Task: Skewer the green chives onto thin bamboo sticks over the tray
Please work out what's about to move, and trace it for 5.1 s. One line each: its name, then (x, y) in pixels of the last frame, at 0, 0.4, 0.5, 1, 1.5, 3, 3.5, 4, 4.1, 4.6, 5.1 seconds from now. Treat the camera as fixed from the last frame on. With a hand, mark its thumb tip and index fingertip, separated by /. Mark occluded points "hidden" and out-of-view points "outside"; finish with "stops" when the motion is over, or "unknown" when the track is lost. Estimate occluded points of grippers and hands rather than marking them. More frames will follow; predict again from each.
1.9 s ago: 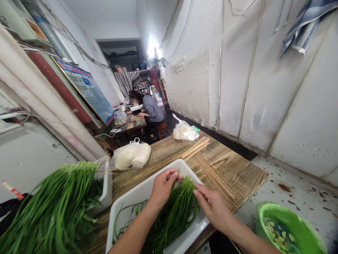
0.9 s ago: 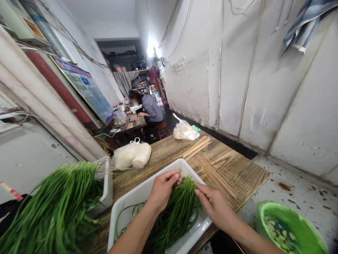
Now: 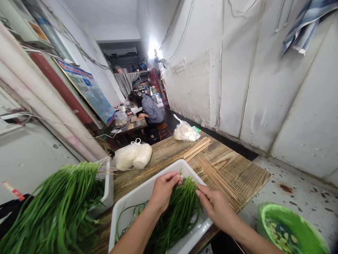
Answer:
green chives on a bamboo skewer: (181, 205) (181, 205) (181, 205) (183, 204) (183, 201) (167, 167) (158, 166) (173, 216) (176, 214) (180, 212) (179, 212)
small pile of loose green chives: hidden hidden hidden hidden (148, 252) (154, 225) (148, 232) (148, 232) (148, 232) (148, 232) hidden
left hand: (182, 175)/(182, 173) (182, 175)/(183, 173) (182, 176)/(183, 174) (187, 181)/(189, 181) (171, 196)/(175, 200) (167, 202)/(169, 195) unknown
right hand: (197, 191)/(192, 196) (197, 191)/(192, 198) (197, 191)/(192, 197) (198, 191)/(193, 195) (207, 186)/(199, 182) (190, 166)/(181, 151) (183, 164)/(171, 150) (200, 203)/(193, 193) (202, 204)/(196, 194) (203, 199)/(198, 191) (201, 198)/(193, 189)

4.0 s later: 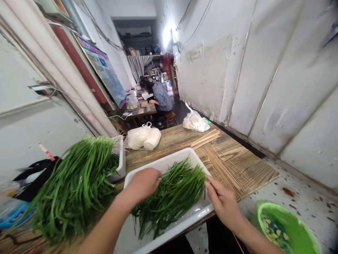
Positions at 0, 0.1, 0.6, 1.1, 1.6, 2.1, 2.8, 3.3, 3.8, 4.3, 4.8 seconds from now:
green chives on a bamboo skewer: (181, 192) (183, 190) (186, 190) (186, 189) (189, 187) (188, 187) (189, 187) (190, 186) (184, 184) (184, 189) (185, 193)
right hand: (206, 185)/(200, 176) (208, 187)/(202, 177) (209, 183)/(205, 175) (207, 181)/(200, 173) (207, 180)/(199, 177) (206, 180)/(198, 178) (206, 180)/(199, 180) (208, 178)/(201, 174) (206, 182)/(202, 189) (207, 184)/(201, 192) (207, 187)/(202, 198)

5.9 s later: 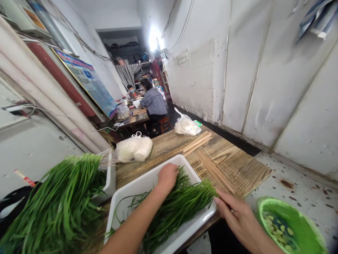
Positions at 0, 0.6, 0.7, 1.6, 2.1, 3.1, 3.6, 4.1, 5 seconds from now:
green chives on a bamboo skewer: (185, 203) (177, 198) stops
left hand: (179, 172)/(179, 174) (178, 166)/(180, 161) (179, 165)/(181, 160) (178, 164)/(180, 167) (178, 164)/(181, 164) (178, 164)/(180, 165) (178, 164)/(181, 164) (178, 164)/(181, 165) (178, 164)/(178, 171)
right hand: (215, 200)/(206, 190) (191, 182)/(185, 181) (190, 181)/(183, 177) (191, 182)/(184, 183) (191, 182)/(182, 179) (192, 181)/(182, 179) (192, 180)/(182, 176) (192, 180)/(183, 176) (192, 181)/(182, 179)

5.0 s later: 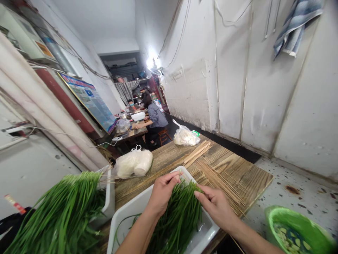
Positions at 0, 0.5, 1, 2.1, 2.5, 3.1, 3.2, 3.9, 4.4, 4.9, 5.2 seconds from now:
green chives on a bamboo skewer: (182, 210) (183, 212) (186, 223) (180, 213) (180, 212) (180, 212) (180, 212) (181, 237) (186, 235) (179, 216) (176, 212)
left hand: (180, 176)/(181, 183) (185, 180)/(189, 178) (180, 182)/(184, 180) (179, 177)/(177, 174) (179, 177)/(178, 174) (179, 178)/(178, 174) (178, 178)/(178, 175) (179, 184)/(181, 183) (187, 185)/(187, 191) (176, 180)/(175, 178) (173, 175)/(173, 175)
right hand: (195, 192)/(186, 191) (196, 191)/(188, 187) (210, 221)/(202, 202) (192, 196)/(186, 185) (192, 195)/(186, 185) (192, 195)/(186, 185) (192, 196)/(186, 185) (209, 246)/(198, 223) (212, 249)/(201, 224) (196, 199)/(190, 186) (192, 195)/(187, 183)

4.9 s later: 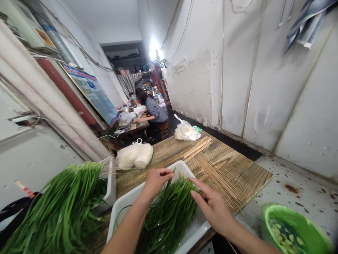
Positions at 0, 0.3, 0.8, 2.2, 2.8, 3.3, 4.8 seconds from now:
green chives on a bamboo skewer: (176, 208) (173, 205) (174, 204) (175, 205) (175, 204) (173, 202) (150, 199)
left hand: (175, 174)/(174, 172) (172, 169)/(172, 169) (175, 169)/(175, 166) (176, 170)/(177, 166) (176, 170)/(178, 167) (179, 177)/(183, 173) unknown
right hand: (193, 193)/(188, 181) (190, 189)/(185, 177) (189, 189)/(184, 177) (190, 189)/(185, 177) (191, 188)/(186, 175) (190, 187)/(186, 171) (186, 170)/(178, 153)

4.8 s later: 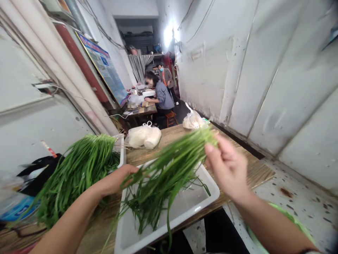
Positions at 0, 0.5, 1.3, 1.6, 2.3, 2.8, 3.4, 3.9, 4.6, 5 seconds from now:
green chives on a bamboo skewer: (172, 167) (184, 180) (182, 183) (182, 183) (180, 181) (180, 181) (180, 180) (180, 181) (176, 196) (178, 198)
right hand: (207, 149)/(200, 134) (202, 169)/(198, 162) (201, 169)/(197, 163) (200, 170)/(195, 164) (197, 170)/(192, 162) (197, 170)/(191, 162) (198, 170)/(191, 164) (198, 169)/(191, 165) (198, 204)/(190, 188) (196, 208)/(189, 192)

